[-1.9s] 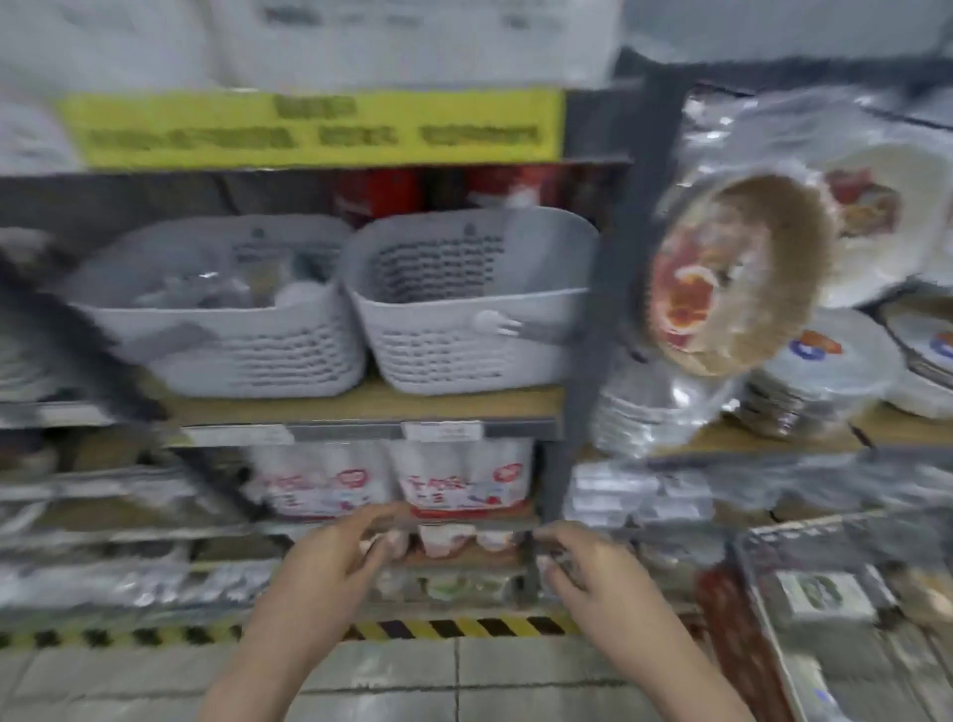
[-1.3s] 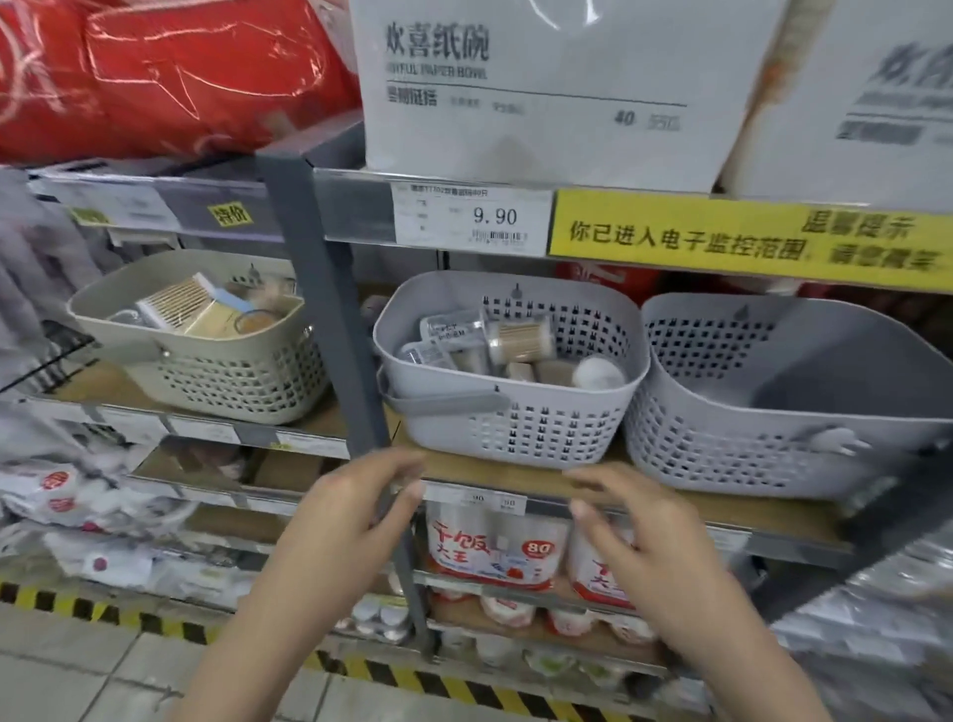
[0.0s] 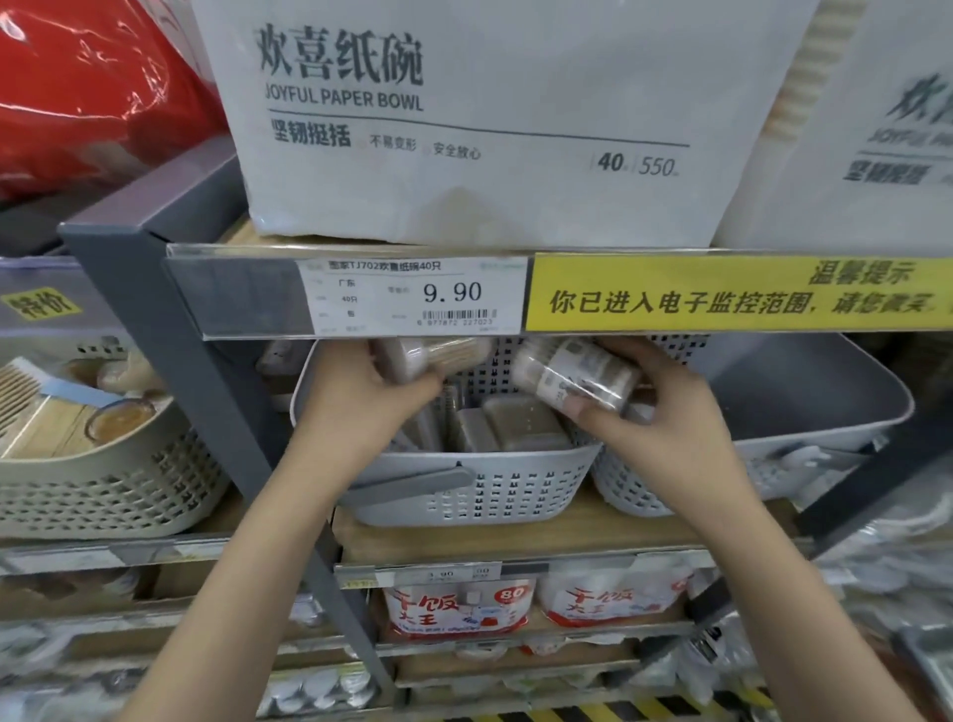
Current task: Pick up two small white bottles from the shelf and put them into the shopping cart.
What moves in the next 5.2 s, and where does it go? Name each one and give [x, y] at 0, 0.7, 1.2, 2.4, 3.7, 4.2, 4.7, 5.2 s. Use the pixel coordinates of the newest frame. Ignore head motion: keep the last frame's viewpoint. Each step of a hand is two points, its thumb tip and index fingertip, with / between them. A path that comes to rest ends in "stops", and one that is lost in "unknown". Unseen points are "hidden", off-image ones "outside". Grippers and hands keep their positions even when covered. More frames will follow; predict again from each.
round white-lidded toothpick jar: [435, 356] [659, 546] outside outside hidden [925, 672] [921, 680] [921, 680]
round white-lidded toothpick jar: [575, 374] [834, 620] outside outside [929, 721] outside stops
left hand: [448, 370]/[424, 338] [710, 636]/[694, 483] outside outside [917, 695]/[934, 667] outside outside outside
right hand: [560, 400]/[582, 347] [777, 690]/[837, 579] outside outside outside outside outside outside

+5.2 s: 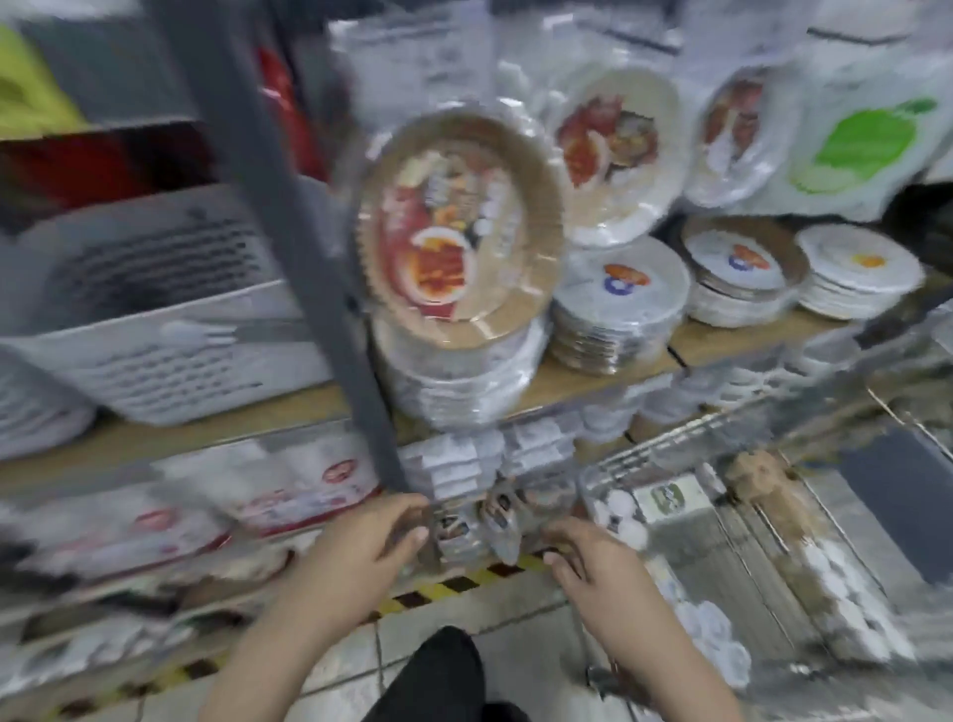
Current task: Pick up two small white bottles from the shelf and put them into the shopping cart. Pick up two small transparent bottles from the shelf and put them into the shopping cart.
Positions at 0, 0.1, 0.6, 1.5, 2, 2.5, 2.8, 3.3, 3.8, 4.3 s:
left hand: [428, 518]/[440, 492] [349, 545]/[362, 518] outside outside outside outside outside outside outside outside
right hand: [544, 546]/[535, 520] [489, 547]/[481, 523] [61, 667]/[62, 636] outside outside outside outside outside outside outside

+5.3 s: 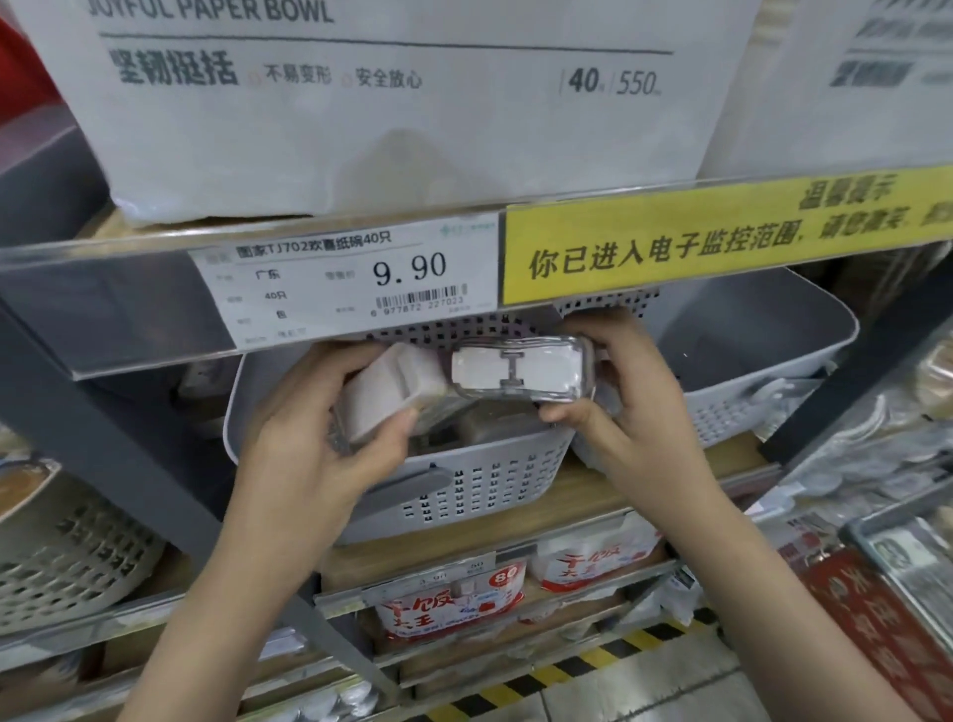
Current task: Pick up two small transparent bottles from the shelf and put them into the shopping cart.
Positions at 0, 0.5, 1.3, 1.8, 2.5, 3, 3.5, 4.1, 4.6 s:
flat transparent flip-top toothpick bottle: [521, 371] outside outside outside outside outside outside outside [949, 530]
flat transparent flip-top toothpick bottle: [392, 392] [749, 515] outside outside outside outside outside outside outside
left hand: [411, 412]/[406, 355] [720, 549]/[742, 476] outside outside outside outside outside outside outside/[947, 536]
right hand: [553, 381]/[559, 330] outside/[920, 508] outside outside outside outside outside outside [952, 541]/[945, 536]

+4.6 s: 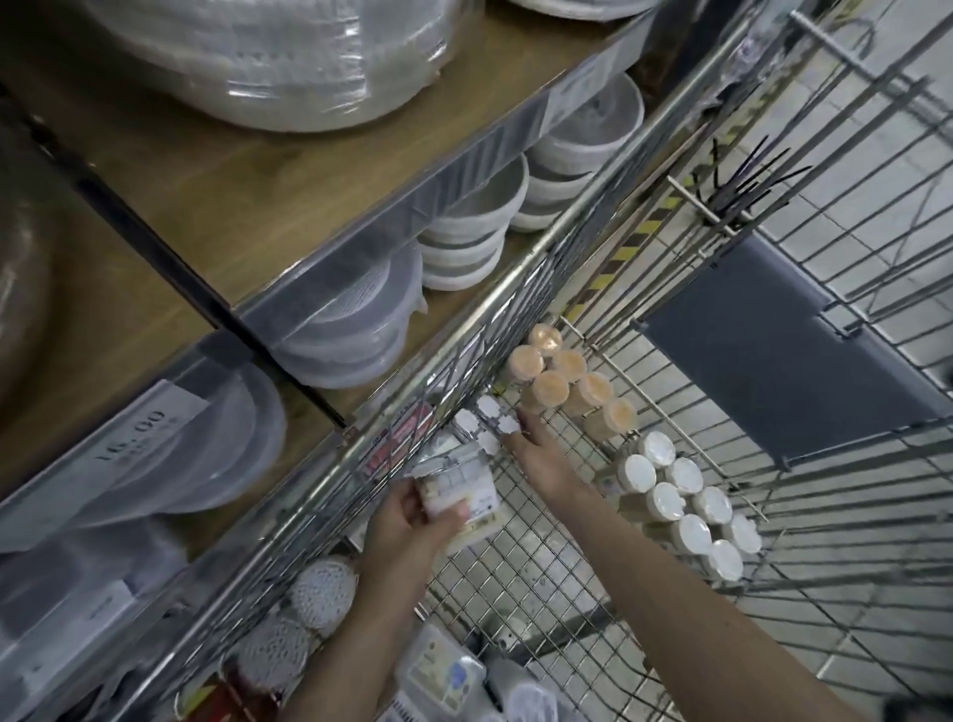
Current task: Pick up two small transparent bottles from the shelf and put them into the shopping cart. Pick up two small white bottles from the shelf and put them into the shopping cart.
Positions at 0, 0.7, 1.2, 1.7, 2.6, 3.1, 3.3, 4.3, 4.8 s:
flat transparent flip-top toothpick bottle: [460, 496] [558, 436] [583, 423] [520, 400] [517, 393] [517, 393] [517, 393] hidden hidden
left hand: [469, 514]/[451, 485] [525, 443]/[520, 416] [523, 435]/[533, 371] [496, 462]/[504, 396] [475, 499]/[478, 447] outside unknown
right hand: [502, 433]/[510, 407] [565, 436]/[570, 412] [578, 435]/[602, 419] [520, 416]/[532, 394] [545, 471]/[544, 459] outside unknown

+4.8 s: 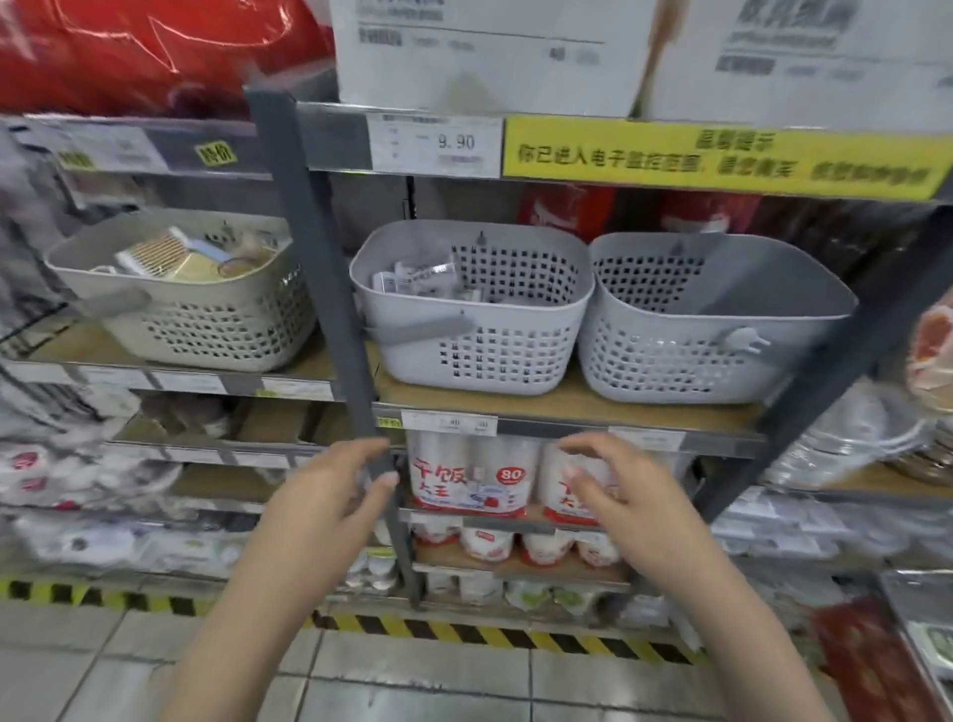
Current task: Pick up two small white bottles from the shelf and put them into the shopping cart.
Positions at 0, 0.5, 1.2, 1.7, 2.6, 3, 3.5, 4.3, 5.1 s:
rectangular white-lidded cotton swab container: hidden [449, 284] [449, 284] [449, 284] [468, 313] [477, 295] [453, 252] [483, 300] [932, 576]
rectangular white-lidded cotton swab container: hidden [521, 292] [521, 292] [522, 332] [512, 309] [515, 268] [520, 229] [570, 321] outside
left hand: [400, 456]/[398, 416] [464, 319]/[444, 305] [449, 291]/[431, 332] [452, 276]/[453, 296] [455, 308]/[460, 299] [473, 307]/[480, 287] [454, 258]/[429, 206] [496, 336]/[482, 253] [917, 639]/[936, 540]
right hand: [569, 452]/[556, 427] [571, 298]/[564, 294] [530, 314]/[535, 304] [522, 357]/[511, 303] [506, 331]/[501, 308] [524, 287]/[512, 246] [518, 269]/[536, 205] [585, 351]/[592, 316] outside

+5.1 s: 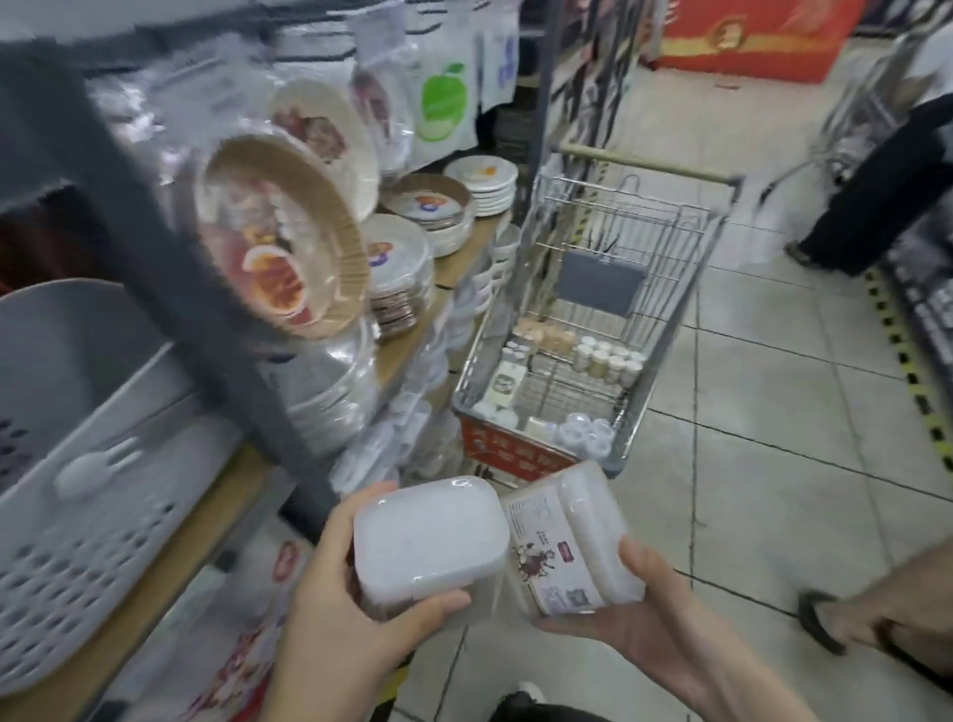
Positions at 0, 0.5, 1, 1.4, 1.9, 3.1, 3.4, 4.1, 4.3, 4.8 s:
rectangular white-lidded cotton swab container: [432, 545] [554, 422] [534, 340] [515, 351] [509, 368] [530, 390] stops
rectangular white-lidded cotton swab container: [567, 542] [639, 429] [624, 350] [578, 354] [540, 381] [555, 359] [540, 372] stops
left hand: [466, 645]/[411, 499] [578, 449]/[549, 382] [550, 344]/[522, 316] [525, 351]/[502, 332] [521, 367]/[498, 351] [535, 390]/[531, 370] [528, 398]/[527, 382] [522, 377]/[521, 370] [522, 362]/[520, 359] [541, 389]/[524, 373]
right hand: [605, 568]/[536, 526] [649, 441]/[617, 430] [625, 353]/[629, 363] [571, 357]/[587, 364] [528, 385]/[545, 387] [549, 360]/[567, 364] [531, 374]/[550, 374] [552, 379]/[558, 383] [570, 371]/[572, 368] [603, 395]/[591, 384]

